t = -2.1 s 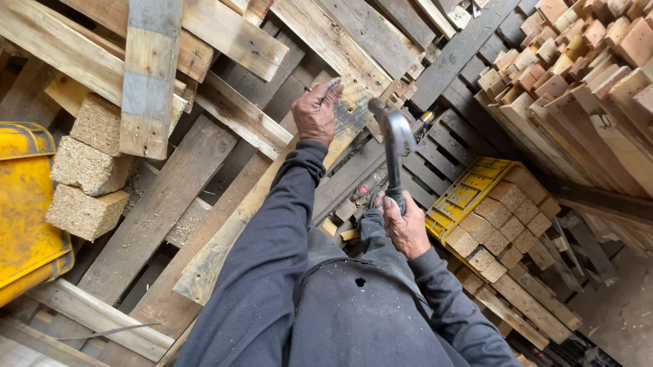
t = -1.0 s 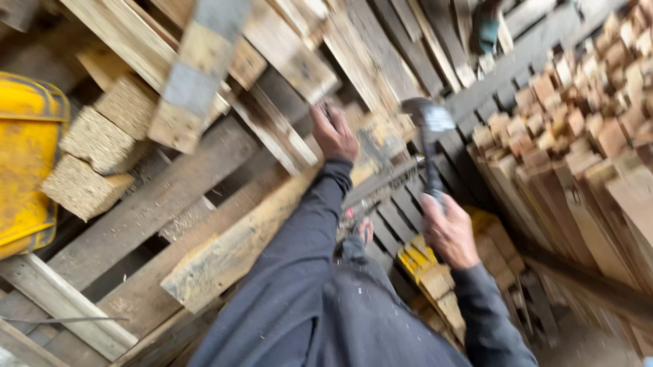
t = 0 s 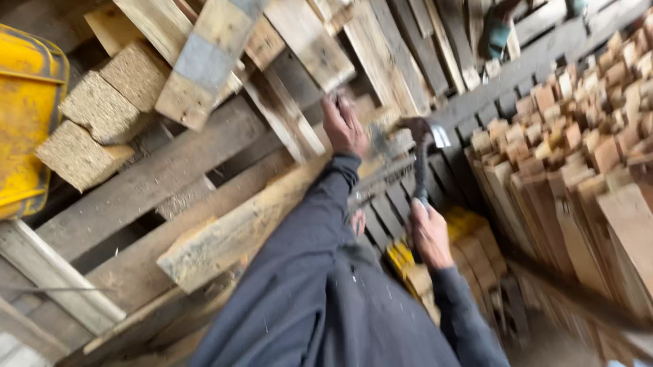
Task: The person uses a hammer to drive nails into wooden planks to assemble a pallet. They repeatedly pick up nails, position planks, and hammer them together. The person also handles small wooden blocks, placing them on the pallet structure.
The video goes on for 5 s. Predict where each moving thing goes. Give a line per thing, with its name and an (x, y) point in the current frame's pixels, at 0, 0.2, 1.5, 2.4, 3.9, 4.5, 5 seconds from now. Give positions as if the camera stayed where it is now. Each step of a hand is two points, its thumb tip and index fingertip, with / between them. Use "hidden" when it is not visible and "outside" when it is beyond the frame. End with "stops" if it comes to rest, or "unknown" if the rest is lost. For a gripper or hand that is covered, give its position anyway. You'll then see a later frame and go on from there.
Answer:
claw hammer: (421, 168) (455, 168) (332, 251) (337, 251) (335, 218) (331, 218) (327, 228)
pale plank with blue-grey stain: (281, 199) (281, 199) (305, 180) stops
handful of nails: hidden hidden hidden (255, 189) (268, 216) (275, 214) (269, 209)
left hand: (340, 93)/(340, 86) (339, 78)/(342, 78) (294, 209)/(267, 173) (253, 164)/(269, 170) (257, 200)/(274, 198) (282, 196)/(282, 198) (283, 193)/(287, 188)
right hand: (415, 199)/(413, 213) (429, 215)/(423, 223) (358, 273)/(366, 258) (358, 281)/(365, 269) (334, 245)/(335, 251) (327, 252)/(326, 257) (320, 259)/(319, 262)

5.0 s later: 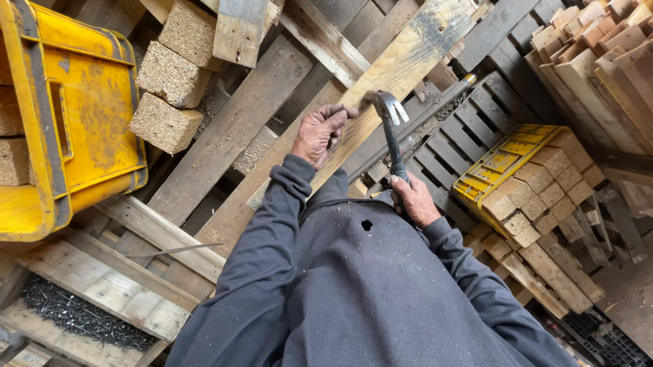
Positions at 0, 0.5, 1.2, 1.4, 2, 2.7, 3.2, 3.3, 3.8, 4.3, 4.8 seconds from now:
claw hammer: (394, 146) (403, 146) (401, 153) (408, 149) (414, 151) (510, 146) (500, 150) (420, 134) (614, 203) (615, 163) (571, 175)
handful of nails: (333, 135) (343, 110) (341, 108) (348, 107) (349, 110) hidden hidden hidden hidden hidden hidden
left hand: (343, 113)/(345, 109) (361, 109)/(358, 99) (358, 104)/(356, 95) (360, 105)/(359, 97) (366, 115)/(366, 105) (330, 88)/(328, 86) (328, 90)/(325, 94) (325, 89)/(321, 93) (306, 83)/(311, 89) (320, 80)/(318, 93) (312, 86)/(316, 90)
right hand: (393, 178)/(393, 183) (402, 180)/(404, 185) (407, 187)/(409, 188) (413, 187)/(414, 188) (419, 190)/(418, 192) (444, 196)/(442, 179) (435, 185)/(430, 171) (420, 163)/(423, 178) (485, 178)/(476, 177) (568, 188)/(504, 148) (473, 192)/(461, 167)

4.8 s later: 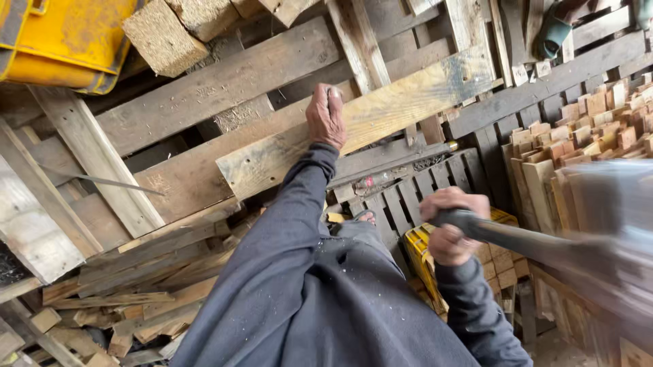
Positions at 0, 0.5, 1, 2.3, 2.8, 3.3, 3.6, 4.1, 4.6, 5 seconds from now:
claw hammer: (541, 248) (403, 165) (393, 176) (561, 215) (592, 210) (433, 162) (396, 151) (398, 153) (358, 159) (305, 93)
pale plank with blue-grey stain: (359, 120) (359, 120) (359, 120) (359, 120) (359, 120) (359, 120) (359, 120) (359, 120) (362, 103) (377, 112)
handful of nails: hidden hidden (327, 109) (292, 94) (287, 94) hidden hidden hidden hidden hidden
left hand: (334, 84)/(334, 90) (340, 98)/(337, 96) (336, 110)/(339, 113) (317, 102)/(318, 82) (308, 104)/(306, 84) (305, 97)/(302, 81) (302, 90)/(299, 74) (205, 155)/(200, 147) (262, 182)/(209, 144) (270, 187)/(221, 146)
right hand: (451, 235)/(445, 210) (392, 197)/(395, 201) (383, 208)/(383, 214) (475, 234)/(451, 211) (594, 217)/(543, 214) outside (395, 202)/(398, 212) (397, 190)/(399, 202) (366, 200)/(373, 206) (327, 136)/(338, 108)

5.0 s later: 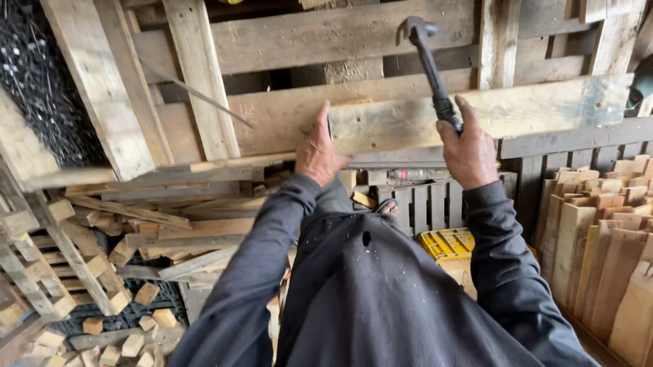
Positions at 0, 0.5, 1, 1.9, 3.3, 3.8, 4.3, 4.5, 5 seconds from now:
claw hammer: (432, 73) (440, 76) (440, 76) (440, 76) (449, 55) (412, 169) (410, 183) (417, 186) (427, 181)
pale plank with blue-grey stain: (480, 114) (480, 122) (463, 112) (454, 111) (479, 107) stops
handful of nails: hidden hidden hidden hidden (306, 162) (335, 127) (351, 129) (350, 128) (352, 123)
chipboard block: (352, 102) (352, 102) (350, 101) hidden (328, 124) stops
left hand: (353, 156)/(324, 102) (336, 151)/(327, 141) (333, 137)/(325, 128) (330, 152)/(319, 89) (294, 134)/(302, 140) (350, 128)/(351, 126) (363, 130)/(357, 127) (364, 130)/(362, 126) (360, 128)/(358, 115)
right hand: (442, 124)/(461, 99) (377, 192)/(387, 165) (347, 142)/(354, 101) (349, 143)/(349, 101) (453, 91)/(467, 94) (411, 209)/(405, 206) (405, 209)/(405, 215) (413, 223)/(410, 226) (422, 213)/(415, 222)

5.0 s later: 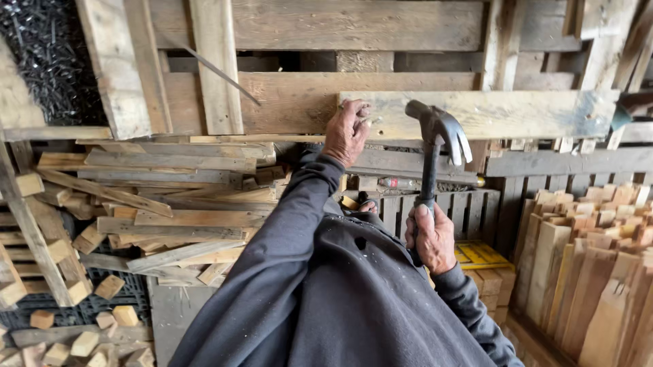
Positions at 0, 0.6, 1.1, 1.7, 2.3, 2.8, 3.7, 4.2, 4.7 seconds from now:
claw hammer: (430, 173) (425, 171) (407, 168) (635, 265) (617, 214) (605, 179) (410, 156) (418, 155) (440, 144)
handful of nails: (359, 114) hidden hidden hidden hidden hidden (331, 103) (346, 106) (330, 104)
left hand: (366, 120)/(366, 107) (330, 122)/(327, 115) (346, 99)/(336, 103) (307, 91)/(316, 87) (312, 92)/(305, 83) (302, 87)/(307, 80) (345, 97)/(340, 91) (360, 97)/(361, 92) (357, 106)/(336, 69)
right hand: (422, 205)/(412, 215) (418, 199)/(412, 214) (401, 194)/(397, 206) (583, 255)/(546, 246) (629, 236)/(593, 226) (595, 195)/(565, 189) (408, 194)/(408, 202) (412, 194)/(411, 199) (426, 190)/(420, 192)

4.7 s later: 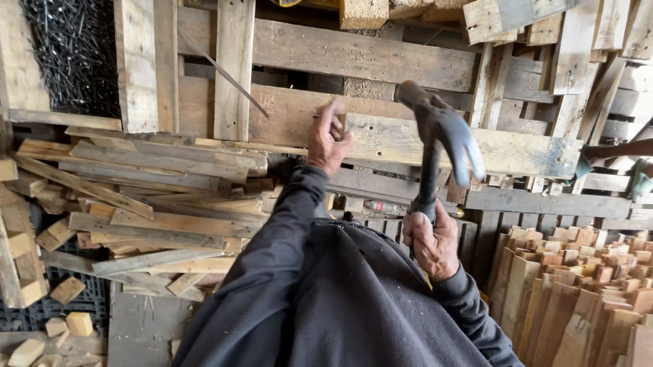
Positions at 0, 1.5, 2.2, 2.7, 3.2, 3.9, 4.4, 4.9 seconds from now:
claw hammer: (431, 173) (624, 131) (392, 155) outside hidden hidden hidden hidden
pale plank with blue-grey stain: (464, 147) (464, 147) (464, 147) (464, 147) (445, 171) (395, 335) (309, 366) outside
chipboard block: (343, 122) (344, 128) (341, 140) hidden hidden hidden (315, 287) outside
left hand: (358, 131)/(342, 96) (355, 159)/(348, 101) (351, 171)/(348, 112) (360, 158)/(361, 113) (381, 142)/(390, 147) (384, 291)/(379, 276) (307, 315)/(314, 307) (325, 324)/(330, 313)
right hand: (416, 213)/(410, 215) (539, 175)/(519, 177) (392, 185)/(389, 196) (426, 53)/(441, 42) (365, 241)/(363, 233) (375, 299)/(367, 282) (311, 353)/(313, 336) outside

